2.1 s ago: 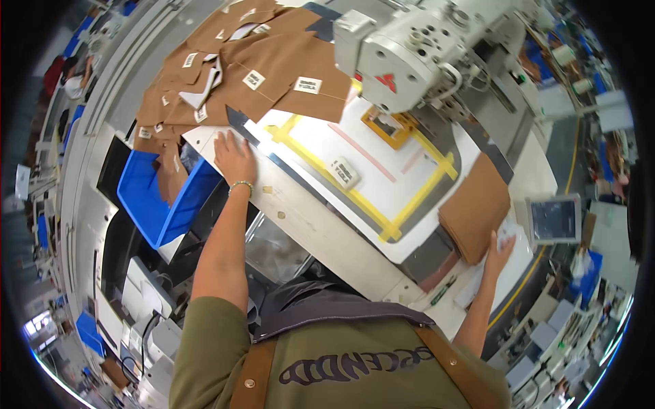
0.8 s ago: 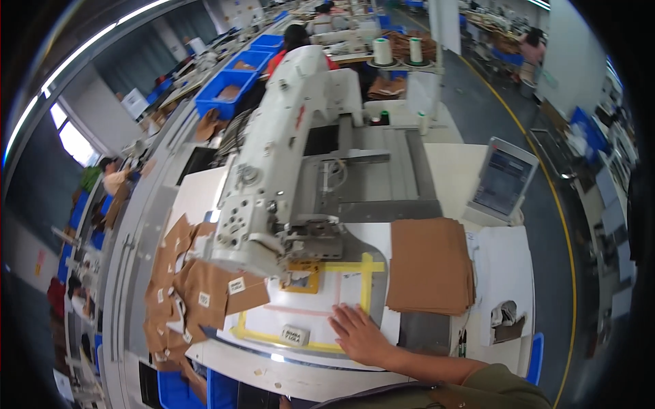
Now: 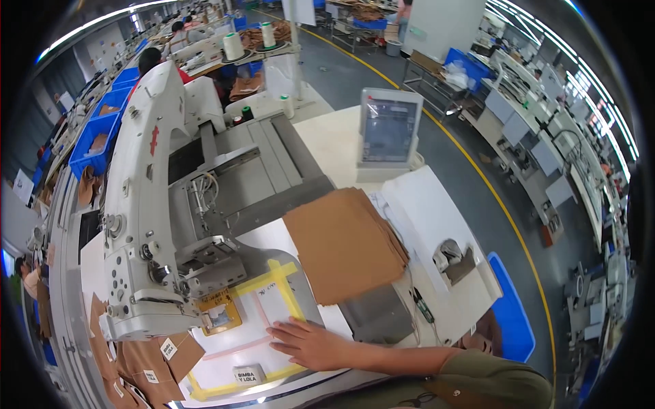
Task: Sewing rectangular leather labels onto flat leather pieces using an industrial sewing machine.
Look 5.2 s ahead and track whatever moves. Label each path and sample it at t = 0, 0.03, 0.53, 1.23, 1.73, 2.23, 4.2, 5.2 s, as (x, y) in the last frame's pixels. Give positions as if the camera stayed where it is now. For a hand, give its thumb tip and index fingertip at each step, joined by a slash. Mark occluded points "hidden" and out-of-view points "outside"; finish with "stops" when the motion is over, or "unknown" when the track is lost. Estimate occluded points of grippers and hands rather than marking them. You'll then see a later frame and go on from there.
thread-linked bunch of labelled brown leather pieces: (141, 370) (141, 370) (141, 370) (141, 370) (141, 370) (141, 370) (141, 370) (159, 350)
left hand: (248, 354)/(239, 345) (247, 355)/(238, 346) (233, 403)/(229, 389) outside outside outside (145, 367)/(130, 356) outside
right hand: (291, 362)/(273, 343) (290, 361)/(272, 342) (285, 344)/(268, 327) outside unknown

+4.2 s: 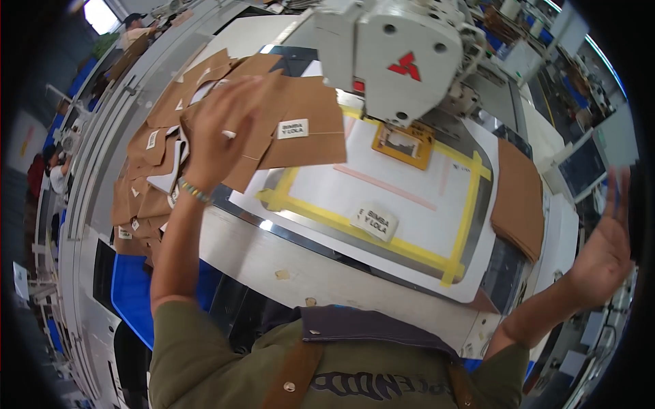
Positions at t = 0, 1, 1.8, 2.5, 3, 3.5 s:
thread-linked bunch of labelled brown leather pieces: (200, 133) (223, 150) (232, 150) (227, 142) (214, 122) (240, 122)
left hand: (252, 115)/(256, 85) (159, 261)/(153, 261) (173, 243)/(167, 247) (224, 139)/(212, 120) (192, 119)/(182, 104) (257, 128)/(264, 100)

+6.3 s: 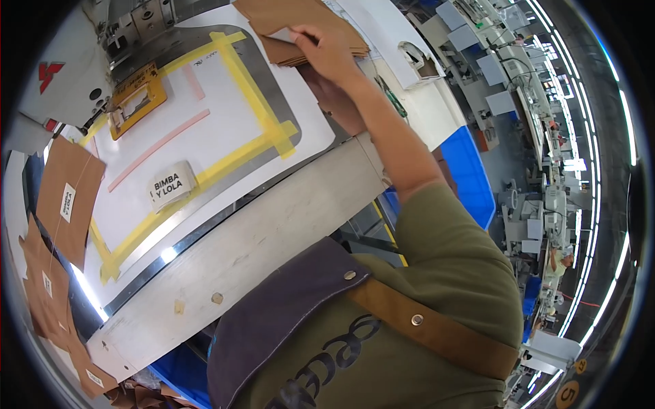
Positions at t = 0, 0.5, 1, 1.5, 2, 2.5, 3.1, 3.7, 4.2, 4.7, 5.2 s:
flat brown leather piece: (281, 22) (202, 48) (163, 94) (174, 99) (167, 103) (145, 127) stops
right hand: (293, 35)/(293, 29) (211, 91)/(204, 90) (175, 130)/(174, 124) (296, 20)/(294, 22) (280, 71)/(270, 37) (232, 143)/(210, 109) (232, 148)/(206, 111) (230, 138)/(206, 96) (229, 150)/(203, 115) (239, 87)/(226, 56) (204, 196)/(171, 153)

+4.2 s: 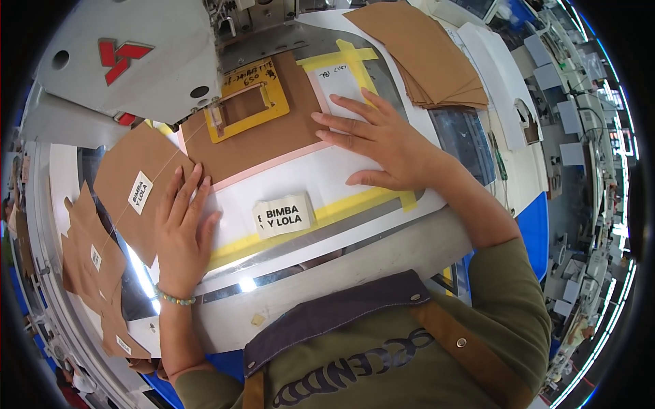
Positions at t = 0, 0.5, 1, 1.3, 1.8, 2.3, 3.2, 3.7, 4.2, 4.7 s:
white BIMBA Y LOLA label: hidden hidden (280, 198) (278, 187) (277, 186) (279, 179) (245, 114) (242, 115) (244, 112) (251, 112)
small stack of white BIMBA Y LOLA labels: (283, 216) (283, 216) (282, 202) (304, 184) (303, 179) (284, 190) stops
left hand: (210, 214)/(205, 179) (201, 214)/(202, 178) (286, 219)/(270, 173) (285, 211)/(265, 172) (277, 213)/(259, 175) (270, 206)/(258, 168) (236, 163)/(237, 130) (220, 146)/(220, 133) (222, 146)/(220, 137) (225, 153)/(236, 120)
right hand: (347, 183)/(322, 135) (381, 129)/(373, 88) (312, 225)/(287, 176) (307, 203)/(285, 160) (299, 202)/(286, 165) (301, 194)/(285, 154) (273, 121)/(268, 104) (269, 112)/(258, 101) (280, 115)/(265, 110) (268, 111)/(254, 96)

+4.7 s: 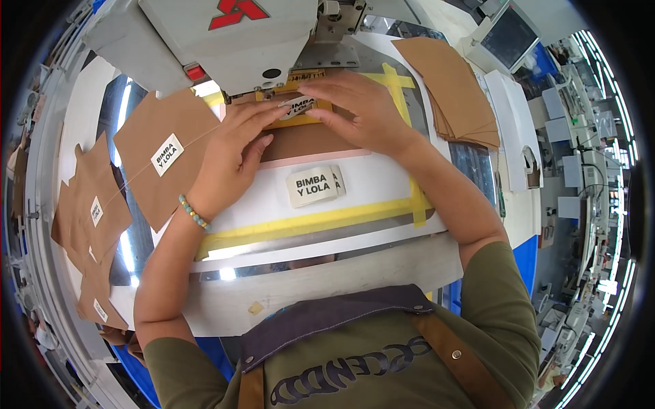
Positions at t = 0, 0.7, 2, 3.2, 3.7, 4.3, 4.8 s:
left hand: (262, 140)/(282, 110) (278, 155)/(289, 117) (272, 148)/(278, 113) (265, 145)/(272, 114) (270, 148)/(273, 113) (247, 150)/(242, 116) unknown
right hand: (313, 111)/(305, 94) (319, 119)/(308, 101) (315, 156)/(311, 117) (298, 144)/(288, 114) (312, 120)/(297, 101) (310, 119)/(281, 113) (306, 118)/(280, 111)

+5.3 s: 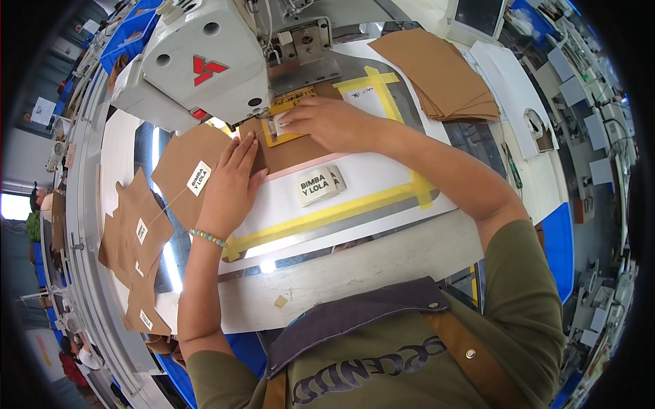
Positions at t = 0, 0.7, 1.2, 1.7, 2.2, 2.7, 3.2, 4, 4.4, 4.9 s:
thread-linked bunch of labelled brown leather pieces: (148, 222) (148, 222) (148, 222) (148, 222) (148, 222) (148, 222) (148, 222) (148, 222) (147, 229) (135, 253)
flat brown leather piece: (292, 149) (292, 149) (292, 149) (292, 149) (292, 149) (292, 149) (292, 149) (295, 136) (222, 152) (190, 165)
white BIMBA Y LOLA label: (283, 124) (282, 108) (268, 123) (268, 123) (268, 123) (268, 123) (268, 123) (268, 123) (222, 153) (183, 168)
left hand: (259, 171)/(252, 141) (245, 173)/(242, 141) (263, 160)/(261, 126) (264, 157)/(268, 134) (263, 156)/(269, 135) (259, 146)/(266, 127) (242, 154)/(233, 130) (249, 154)/(249, 151) (196, 199)/(196, 197) (163, 207)/(158, 181)
right hand: (309, 131)/(286, 130) (300, 122)/(282, 115) (361, 72)/(352, 64) (363, 74)/(356, 66) (364, 75)/(356, 68) (363, 77)/(356, 71) (347, 89)/(341, 81) (326, 152)/(326, 144) (350, 139)/(350, 130) (442, 94)/(443, 90)

